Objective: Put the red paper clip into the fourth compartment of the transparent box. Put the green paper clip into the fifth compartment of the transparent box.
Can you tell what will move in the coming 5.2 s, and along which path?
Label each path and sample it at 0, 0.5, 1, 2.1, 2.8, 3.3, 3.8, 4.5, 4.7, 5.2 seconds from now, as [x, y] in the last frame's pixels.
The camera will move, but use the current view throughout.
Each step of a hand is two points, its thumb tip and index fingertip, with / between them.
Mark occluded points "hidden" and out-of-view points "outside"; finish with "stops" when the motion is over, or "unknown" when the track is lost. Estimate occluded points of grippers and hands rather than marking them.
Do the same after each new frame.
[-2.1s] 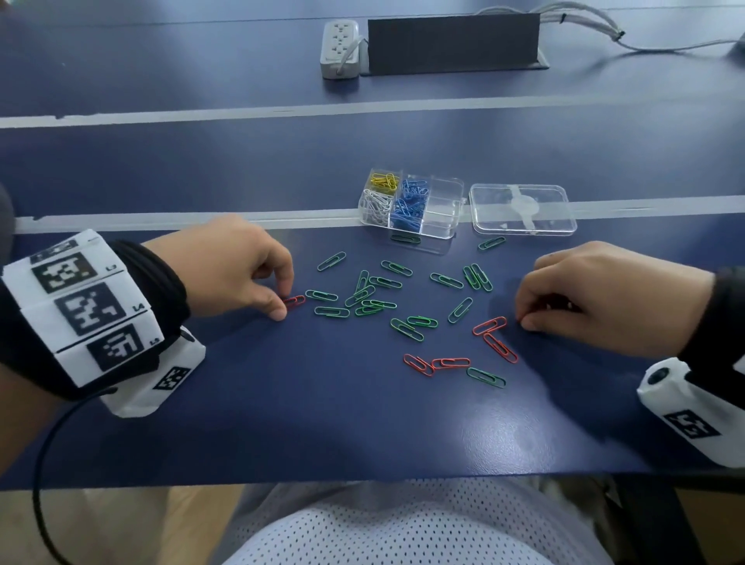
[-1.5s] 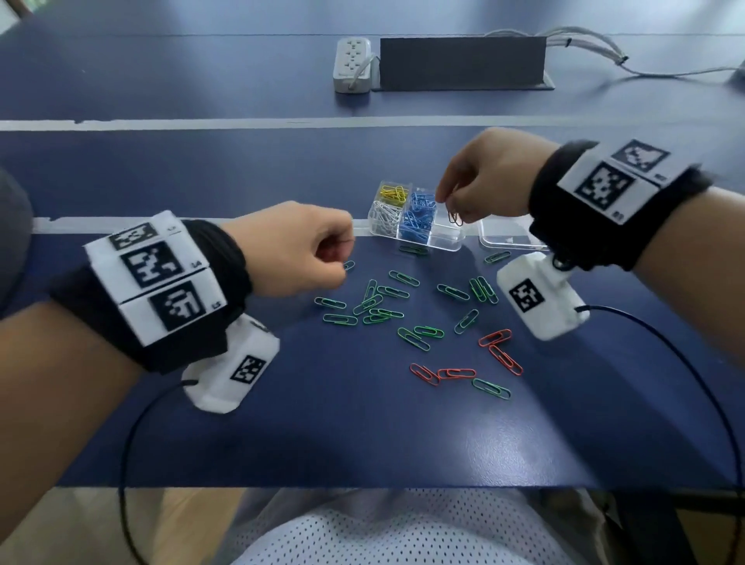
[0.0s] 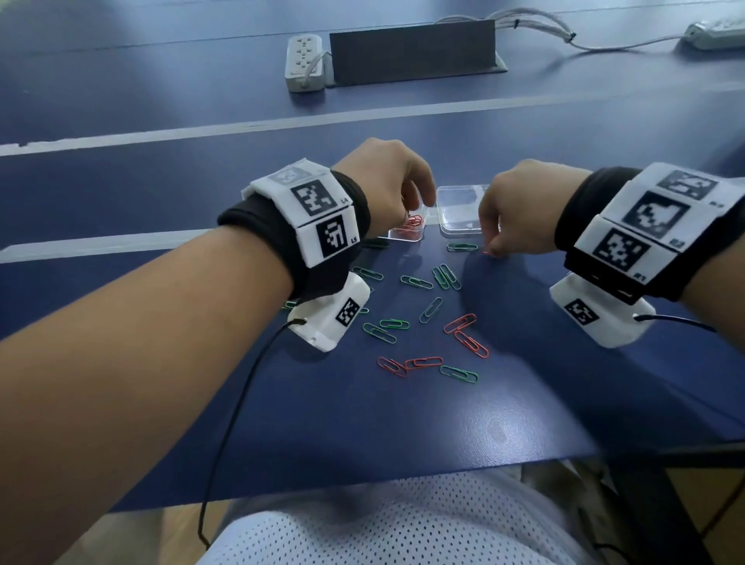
red paper clip: [460, 323] [452, 325] [485, 303] [428, 228] hidden hidden hidden hidden hidden hidden
red paper clip: [425, 362] [425, 362] [425, 362] [412, 284] hidden hidden hidden hidden hidden hidden
green paper clip: [441, 278] [441, 278] [441, 278] [441, 278] [441, 278] [441, 278] [441, 278] [443, 276] [444, 265] [457, 254]
green paper clip: [451, 276] [451, 276] [451, 276] [451, 276] [451, 276] [451, 276] [451, 276] [446, 276] [445, 276] [458, 294]
left hand: [398, 208]/[430, 201] [430, 279]/[435, 277] [395, 356]/[387, 360] [407, 281]/[405, 287] [400, 202]/[401, 199] [402, 204]/[432, 208] [385, 276]/[389, 269] [364, 286]/[368, 281] [361, 272]/[362, 283] [354, 245]/[362, 259]
right hand: [485, 250]/[487, 250] [448, 324]/[446, 319] [473, 315]/[449, 315] [429, 234]/[435, 242] [431, 187]/[399, 189] [472, 232]/[453, 237] [454, 255]/[458, 261] [447, 271]/[425, 264] [451, 259]/[424, 267] [435, 285]/[426, 274]

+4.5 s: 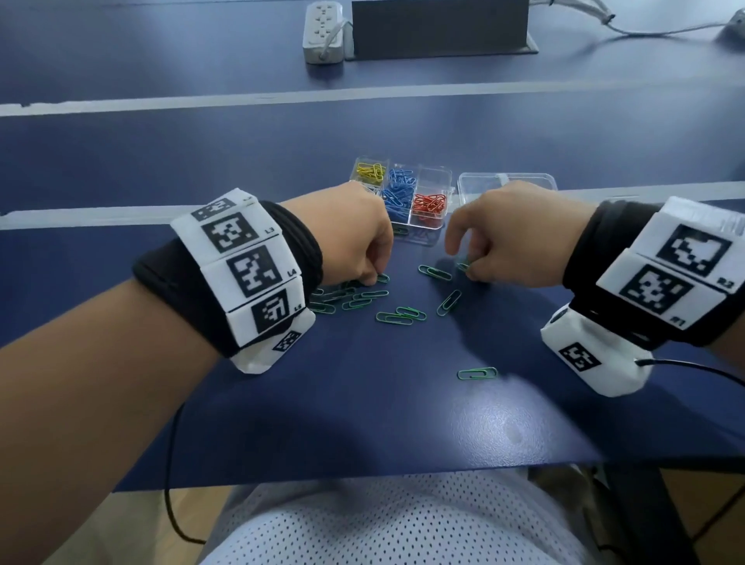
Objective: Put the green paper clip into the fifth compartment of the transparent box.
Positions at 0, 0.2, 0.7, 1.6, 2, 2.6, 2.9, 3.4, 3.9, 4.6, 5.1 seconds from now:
transparent compartment box: [400, 193] [400, 193] [400, 193] [400, 193] [400, 193] [400, 193] [400, 193] [400, 193] [400, 193] [400, 193] [393, 180]
green paper clip: [462, 267] [464, 255] [478, 245] hidden hidden hidden hidden hidden hidden hidden hidden
green paper clip: [467, 267] [465, 267] [479, 287] [479, 287] [476, 298] hidden hidden hidden hidden hidden hidden
left hand: [380, 272]/[384, 268] [378, 258]/[378, 270] [373, 229]/[381, 245] [385, 256]/[388, 253] [439, 258]/[441, 262] [447, 268]/[449, 263] [436, 272]/[436, 267] [407, 191]/[407, 182] [431, 166]/[441, 154] [439, 156]/[455, 129] [363, 210]/[357, 209]
right hand: [468, 262]/[445, 253] [473, 250]/[444, 257] [455, 276]/[445, 264] [486, 261]/[471, 268] [480, 288]/[465, 292] [469, 291]/[450, 298] [484, 276]/[455, 280] [431, 155]/[418, 159] [449, 117]/[446, 114] [463, 122]/[452, 127] [445, 205]/[442, 180]

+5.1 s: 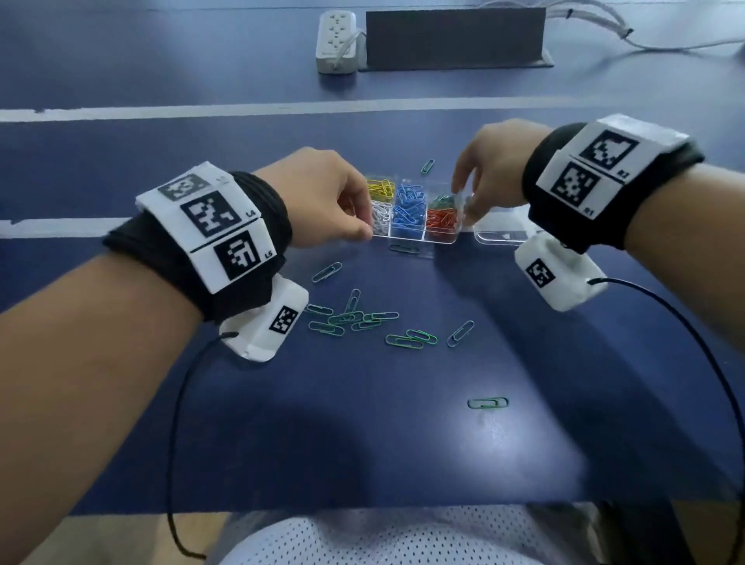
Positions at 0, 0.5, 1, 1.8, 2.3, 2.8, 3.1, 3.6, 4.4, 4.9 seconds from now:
transparent compartment box: [410, 210] [387, 204] stops
green paper clip: [365, 324] [365, 324] [365, 324] [365, 324] [365, 324] [352, 301] [357, 290] hidden hidden hidden
green paper clip: [346, 317] [346, 317] [335, 292] [336, 299] stops
green paper clip: [326, 273] [329, 291] hidden hidden hidden hidden hidden hidden hidden hidden
left hand: [375, 230]/[369, 228] [323, 309]/[340, 286] [320, 272]/[347, 282] [329, 272]/[353, 277] [361, 290]/[342, 284] [349, 297]/[347, 272] [335, 287]/[337, 284] [389, 174]/[400, 178] [407, 162]/[427, 153] [392, 223]/[387, 229]
right hand: [458, 224]/[455, 198] [441, 170]/[438, 160] [435, 166]/[428, 162] [410, 162]/[411, 167] [387, 252]/[375, 262] [346, 280]/[364, 266] [373, 272]/[357, 276] [422, 149]/[408, 146] [443, 140]/[425, 147] [403, 253]/[379, 256]

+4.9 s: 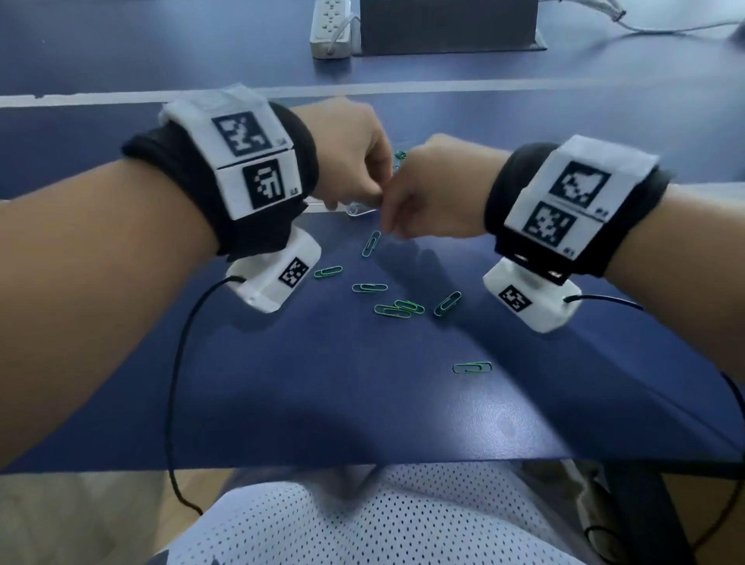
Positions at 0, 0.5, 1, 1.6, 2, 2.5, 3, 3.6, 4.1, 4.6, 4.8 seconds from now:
green paper clip: [409, 306] [409, 306] [409, 306] [409, 306] [409, 306] [409, 306] [412, 292] hidden hidden hidden hidden
left hand: [384, 197]/[379, 203] [333, 273]/[324, 266] [366, 258]/[380, 269] [398, 313]/[391, 278] [391, 285]/[378, 288] [358, 262]/[378, 291] [417, 318]/[408, 285] [379, 239]/[397, 238] [391, 131]/[407, 126] [405, 123]/[434, 127] [401, 124]/[434, 128]
right hand: [394, 225]/[371, 229] [381, 246]/[379, 252] [433, 321]/[422, 311] [473, 325]/[445, 341] [447, 365]/[437, 362] [424, 290]/[398, 289] [407, 293]/[410, 282] [416, 121]/[406, 128] [413, 107]/[381, 112] [448, 116]/[421, 121] [456, 124]/[426, 130]

